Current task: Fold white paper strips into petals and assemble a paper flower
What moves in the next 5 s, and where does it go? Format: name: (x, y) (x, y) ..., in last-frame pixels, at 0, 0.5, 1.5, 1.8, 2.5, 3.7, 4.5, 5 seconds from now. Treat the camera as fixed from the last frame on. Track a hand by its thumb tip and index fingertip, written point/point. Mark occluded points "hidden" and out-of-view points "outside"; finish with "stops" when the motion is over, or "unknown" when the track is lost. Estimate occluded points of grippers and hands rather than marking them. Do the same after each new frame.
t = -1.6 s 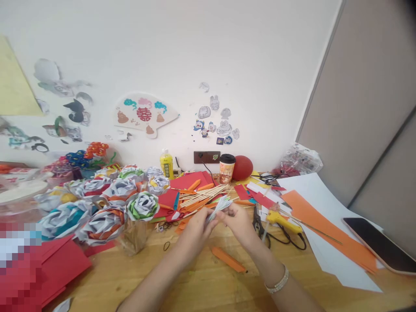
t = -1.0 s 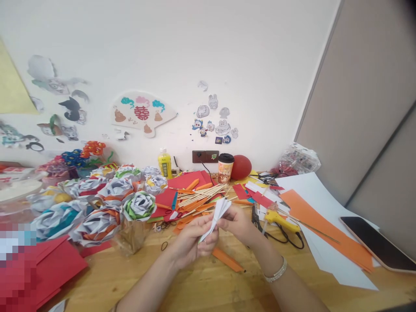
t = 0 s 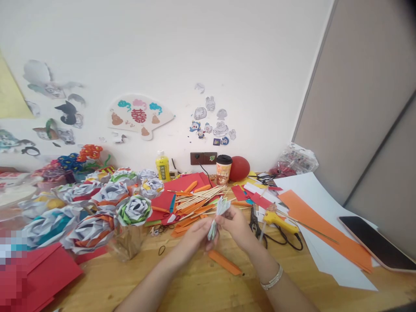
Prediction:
white folded paper flower: (218, 217) (218, 220) (216, 230) (219, 211) (216, 222) stops
left hand: (215, 222)/(216, 232) (215, 221)/(215, 231) (214, 231)/(214, 244) (220, 225)/(216, 237) (214, 227)/(215, 243) (218, 237)/(214, 250) (218, 232)/(214, 244) (217, 225)/(215, 238)
right hand: (214, 217)/(216, 217) (217, 220)/(219, 225) (219, 232)/(215, 231) (216, 218)/(216, 222) (215, 227)/(213, 230) (222, 232)/(216, 226) (219, 227)/(218, 224) (218, 224)/(218, 224)

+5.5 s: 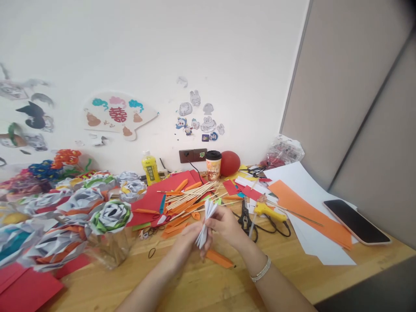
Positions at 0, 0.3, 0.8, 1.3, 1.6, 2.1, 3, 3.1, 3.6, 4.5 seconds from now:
white folded paper flower: (206, 222) (207, 209) (204, 223) (204, 217) (205, 216) (205, 213) (204, 216) (204, 215) (201, 221) (200, 220)
left hand: (206, 224)/(206, 239) (207, 222)/(207, 235) (202, 233)/(196, 249) (196, 217)/(202, 233) (197, 217)/(204, 233) (201, 215)/(200, 229) (206, 217)/(206, 220) (206, 218)/(206, 222) (203, 217)/(202, 224) (200, 233)/(201, 207)
right hand: (204, 221)/(205, 221) (204, 219)/(206, 218) (205, 229)/(202, 226) (202, 221)/(201, 219) (204, 219)/(202, 219) (201, 220)/(201, 221) (204, 211)/(197, 211) (205, 212)/(198, 210) (204, 215)/(202, 197) (205, 232)/(203, 220)

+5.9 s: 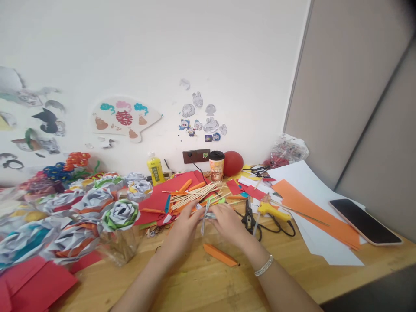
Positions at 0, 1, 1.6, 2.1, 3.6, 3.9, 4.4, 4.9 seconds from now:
left hand: (198, 220)/(207, 211) (202, 222)/(203, 227) (205, 226)/(208, 222) (203, 221)/(202, 231) (203, 219)/(200, 217) stops

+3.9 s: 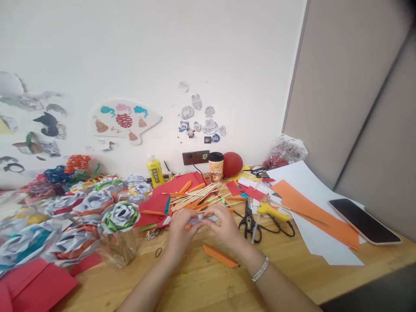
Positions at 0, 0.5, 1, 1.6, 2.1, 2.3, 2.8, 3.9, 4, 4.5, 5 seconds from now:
white folded paper flower: (201, 220) (202, 219) (202, 218) (202, 216) (201, 216) (202, 221) (204, 238) (202, 240) (203, 240) (200, 241) (197, 230)
left hand: (205, 222)/(199, 220) (204, 222)/(202, 217) (202, 221)/(200, 219) (200, 220)/(200, 221) (199, 220)/(199, 223) (202, 220)/(199, 225) (207, 228)/(202, 229) (202, 226)/(200, 231) (202, 226)/(199, 232) (201, 227)/(197, 234) (196, 219)/(194, 225)
right hand: (203, 221)/(204, 220) (204, 220)/(206, 222) (206, 218)/(207, 219) (206, 217)/(204, 219) (206, 217)/(204, 220) (206, 218)/(205, 220) (203, 229)/(208, 225) (203, 229)/(200, 232) (201, 231)/(199, 235) (198, 235)/(198, 240) (204, 228)/(197, 224)

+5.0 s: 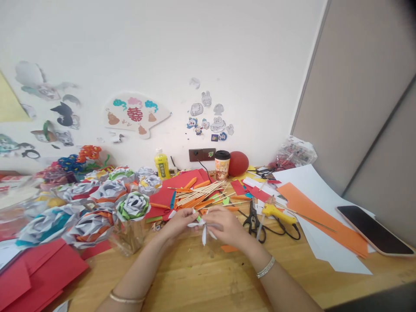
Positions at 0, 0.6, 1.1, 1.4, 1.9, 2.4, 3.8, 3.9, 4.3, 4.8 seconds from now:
white folded paper flower: (202, 224) (208, 219) (208, 218) (208, 219) (208, 228) (208, 229) (205, 232) (203, 230) (200, 224) (202, 223)
left hand: (201, 214)/(199, 220) (211, 219)/(209, 217) (210, 216)/(208, 214) (210, 216)/(207, 214) (212, 218)/(206, 221) (208, 223)/(205, 225) (209, 218)/(207, 223) (209, 217)/(204, 222) (205, 210)/(201, 215) (205, 210)/(201, 214)
right hand: (209, 224)/(202, 219) (211, 216)/(210, 213) (210, 214)/(211, 213) (211, 215)/(212, 214) (208, 223)/(213, 218) (209, 225)/(212, 224) (207, 223)/(205, 224) (206, 223)/(203, 226) (203, 226)/(201, 220) (204, 224)/(202, 220)

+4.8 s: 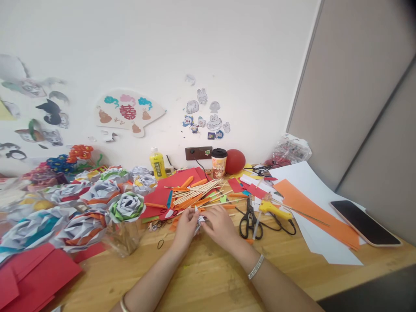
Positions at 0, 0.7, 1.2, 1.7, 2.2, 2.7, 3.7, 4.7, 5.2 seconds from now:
white folded paper flower: (200, 222) (202, 220) (203, 219) (204, 212) (206, 214) (207, 214) (206, 217) (204, 236) (198, 229)
left hand: (202, 209)/(198, 213) (202, 211)/(200, 214) (202, 210)/(200, 214) (201, 208)/(199, 209) (206, 213)/(206, 208) (205, 215)/(208, 210) (206, 213)/(203, 216) (209, 226)/(205, 226) (205, 214)/(202, 221)
right hand: (201, 223)/(199, 219) (201, 224)/(202, 216) (206, 219)/(201, 212) (211, 209)/(210, 202) (208, 213)/(208, 210) (209, 212)/(207, 210) (207, 213)/(208, 213) (207, 228)/(205, 226) (204, 222)/(203, 221)

